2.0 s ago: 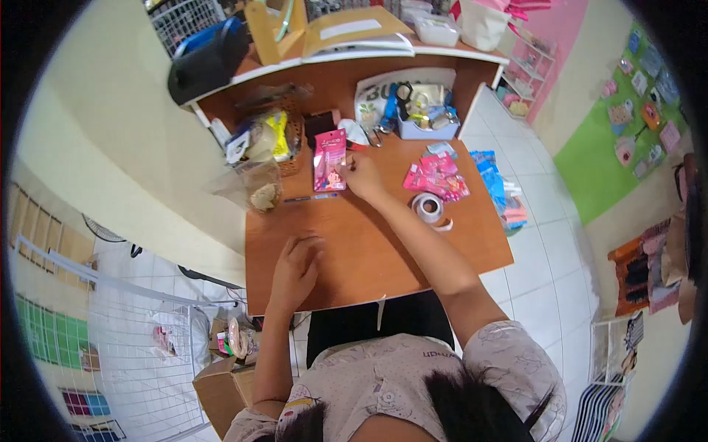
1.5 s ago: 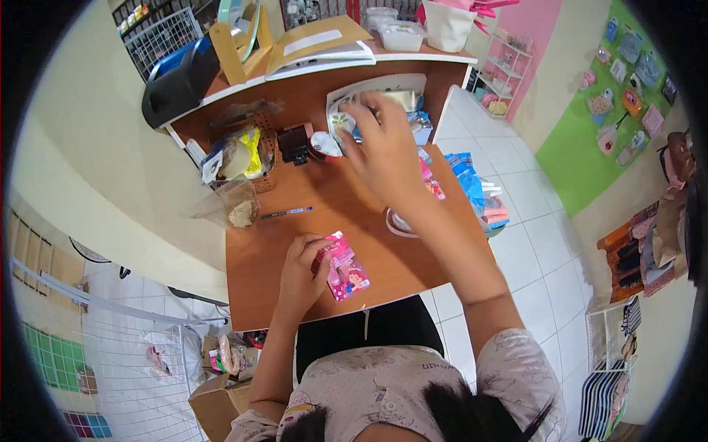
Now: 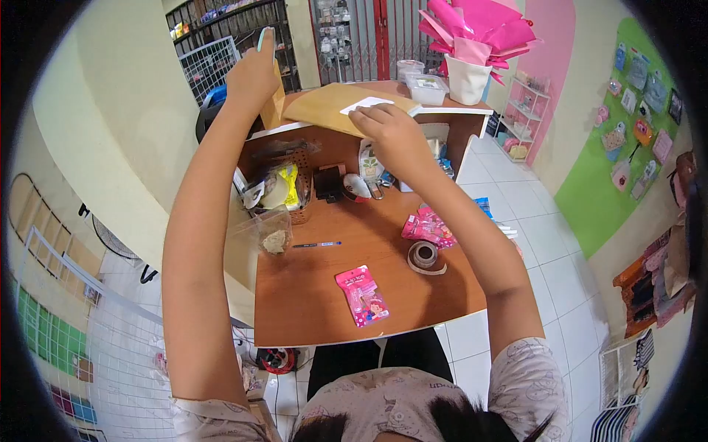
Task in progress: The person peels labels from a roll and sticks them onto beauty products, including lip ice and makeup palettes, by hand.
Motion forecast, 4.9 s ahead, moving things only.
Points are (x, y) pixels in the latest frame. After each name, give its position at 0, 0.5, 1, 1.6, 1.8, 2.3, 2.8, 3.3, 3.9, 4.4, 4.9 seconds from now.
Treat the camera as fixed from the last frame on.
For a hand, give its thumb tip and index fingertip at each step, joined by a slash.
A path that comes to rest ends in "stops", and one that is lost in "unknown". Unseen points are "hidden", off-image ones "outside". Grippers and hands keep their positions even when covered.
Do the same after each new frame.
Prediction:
teal mirror with wooden stand: (268, 64) (267, 65) (266, 69) (273, 89) (273, 89) hidden hidden hidden hidden hidden hidden
left hand: (266, 71)/(268, 30) (268, 72)/(260, 31) (281, 63)/(257, 27) (381, 309)/(385, 292) (414, 307)/(418, 294) (418, 292)/(421, 292) (419, 292)/(422, 294) (421, 294)/(424, 294) (394, 314)/(397, 300) (374, 317)/(376, 307) (351, 285)/(341, 280)
right hand: (372, 134)/(356, 115) (370, 127)/(358, 118) (367, 109)/(371, 105) (446, 272)/(445, 262) (434, 278)/(435, 271) (429, 298)/(434, 289) (428, 299)/(431, 288) (437, 292)/(439, 289) (405, 304)/(407, 295) (386, 310)/(387, 299) (389, 294)/(391, 290)

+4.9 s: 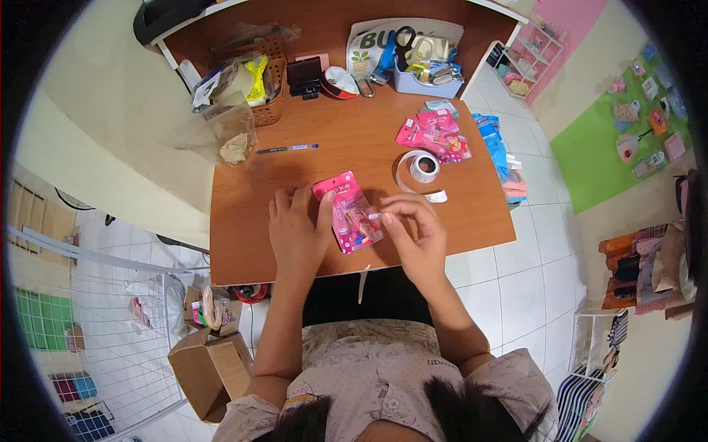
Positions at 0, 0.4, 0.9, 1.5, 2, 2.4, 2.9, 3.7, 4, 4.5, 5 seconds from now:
pink Lip Ice packet: (350, 212) (371, 248) (369, 247) (373, 248) stops
left hand: (330, 201)/(317, 195) (351, 201)/(339, 193) (349, 201)/(333, 190) (352, 203)/(339, 191) (355, 203)/(344, 191) (356, 203)/(347, 192) (360, 206)/(354, 196) (367, 212)/(352, 189) (364, 210)/(351, 182) (373, 213)/(355, 181) (374, 213)/(355, 179)
right hand: (385, 218)/(387, 211) (385, 194)/(385, 191) (382, 210)/(382, 209) (383, 207)/(382, 207) (383, 208)/(383, 209) (382, 210)/(384, 208) (381, 212)/(386, 209) stops

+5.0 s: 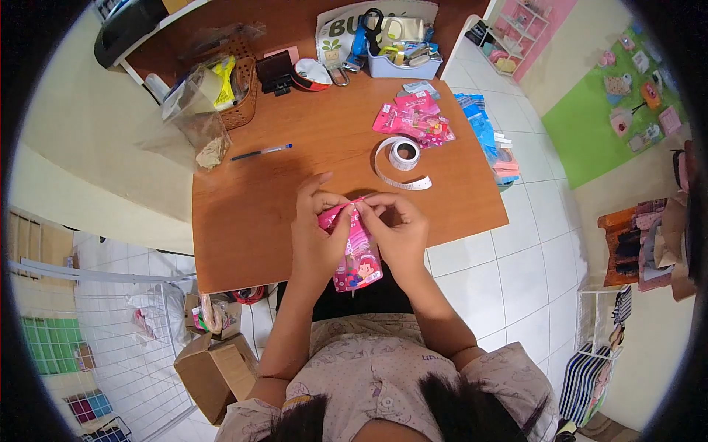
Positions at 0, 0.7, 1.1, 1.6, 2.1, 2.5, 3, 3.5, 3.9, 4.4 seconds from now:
pink Lip Ice packet: (356, 246) (354, 244) (418, 134) (415, 105) stops
dark brown makeup palette: (273, 69) (273, 69) (273, 69) (273, 69) (273, 70) (274, 53) (292, 158) (325, 206) (339, 202) (339, 202)
light pink makeup palette: (289, 52) (289, 52) (289, 52) (289, 52) (290, 64) (291, 77) (289, 201) (293, 197) (285, 203) (285, 203)
left hand: (349, 209)/(326, 175) (344, 208)/(327, 175) (318, 195)/(303, 165) (308, 175)/(310, 158) (310, 175)/(313, 164) (295, 167)/(292, 149) (256, 167)/(243, 147) (281, 189)/(282, 176) (361, 231)/(373, 218) (409, 202)/(413, 204)
right hand: (361, 211)/(367, 203) (365, 204)/(379, 187) (437, 126)/(443, 110) (326, 68)/(333, 60) (278, 71)/(279, 52) (279, 50)/(294, 35) (295, 152)/(297, 146) (339, 195)/(339, 189) (435, 180)/(431, 165) (424, 205)/(426, 194)

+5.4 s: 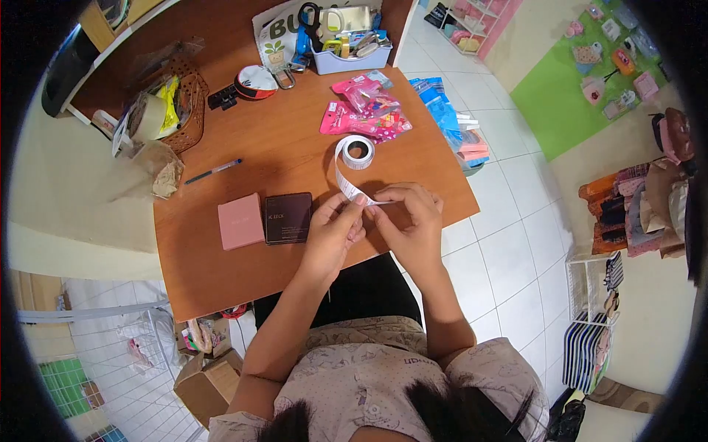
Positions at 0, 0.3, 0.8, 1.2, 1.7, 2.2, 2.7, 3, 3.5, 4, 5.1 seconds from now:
dark brown makeup palette: (289, 218) (289, 218) (289, 218) (288, 219) (312, 229) (312, 228) (314, 230) (316, 227) (311, 230) (323, 200) (308, 107)
left hand: (360, 198)/(364, 201) (361, 198)/(363, 198) (360, 208)/(369, 223) (288, 243)/(279, 207) (320, 257)/(288, 220) (319, 257)/(290, 216) (316, 256)/(303, 209) (317, 257)/(304, 212) (316, 255)/(289, 212) (315, 264)/(274, 212) (368, 217)/(374, 211)
right hand: (377, 211)/(381, 198) (377, 212)/(375, 203) (390, 207)/(395, 197) (337, 200)/(337, 191) (316, 202)/(326, 179) (319, 203)/(328, 186) (317, 201)/(327, 188) (325, 191)/(329, 179) (308, 244)/(318, 199) (331, 199)/(341, 165) (384, 191)/(386, 180)

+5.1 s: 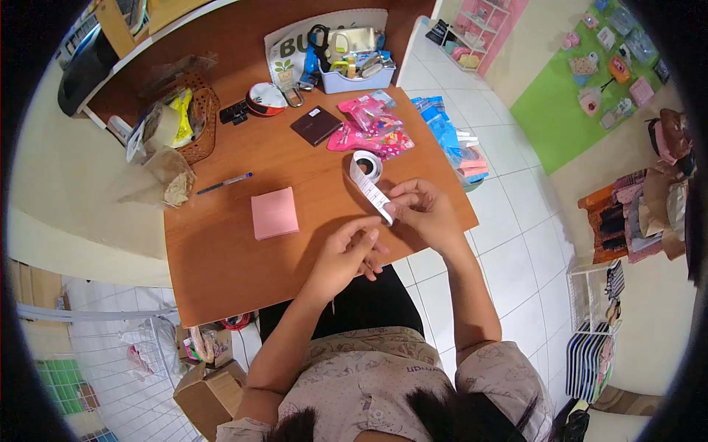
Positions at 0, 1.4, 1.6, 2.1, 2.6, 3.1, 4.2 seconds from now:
white label roll: (366, 167) (364, 168) (363, 168) (363, 168) (364, 168) (363, 175) (354, 178)
left hand: (373, 229)/(378, 224) (373, 208)/(379, 205) (371, 210)/(376, 203) (374, 211)/(377, 206) (367, 201)/(372, 205) (352, 232)/(328, 201) (266, 233)/(247, 190)
right hand: (388, 205)/(390, 195) (388, 223)/(388, 209) (387, 222)/(387, 210) (389, 218)/(392, 212) (392, 218)/(396, 215) (386, 219)/(391, 214) (295, 198)/(294, 195)

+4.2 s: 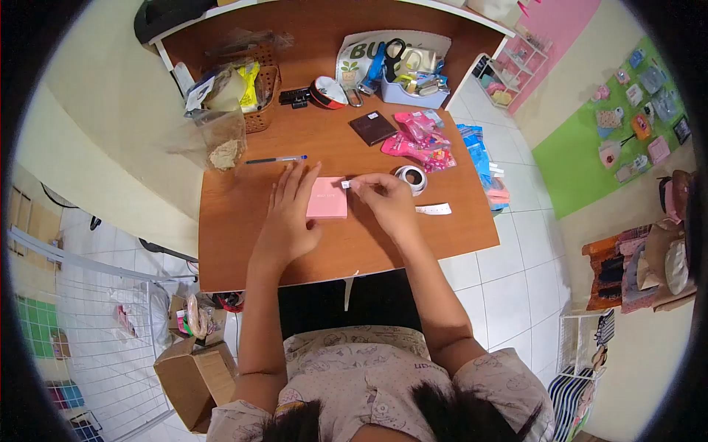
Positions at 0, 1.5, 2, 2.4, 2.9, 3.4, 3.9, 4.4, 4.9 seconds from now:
white label roll: (412, 179) (412, 179) (412, 179) (412, 179) (413, 181) (414, 177) (405, 189) (427, 211) (429, 211)
light pink makeup palette: (326, 198) (322, 203) (329, 201) (346, 183) (385, 122) stops
left hand: (317, 213)/(311, 168) (331, 228)/(308, 174) (333, 228)/(309, 173) (342, 210)/(318, 147) (383, 141)/(364, 102) (402, 204)/(417, 186) (399, 201)/(410, 190) (421, 229)/(409, 210) (431, 231)/(422, 236)
right hand: (355, 186)/(352, 184) (336, 185)/(345, 182) (338, 176)/(359, 176) (409, 181)/(415, 181) (436, 218)/(445, 201) (447, 210)/(447, 205) (454, 213)/(451, 203) (445, 207)/(428, 187) (425, 207)/(404, 191)

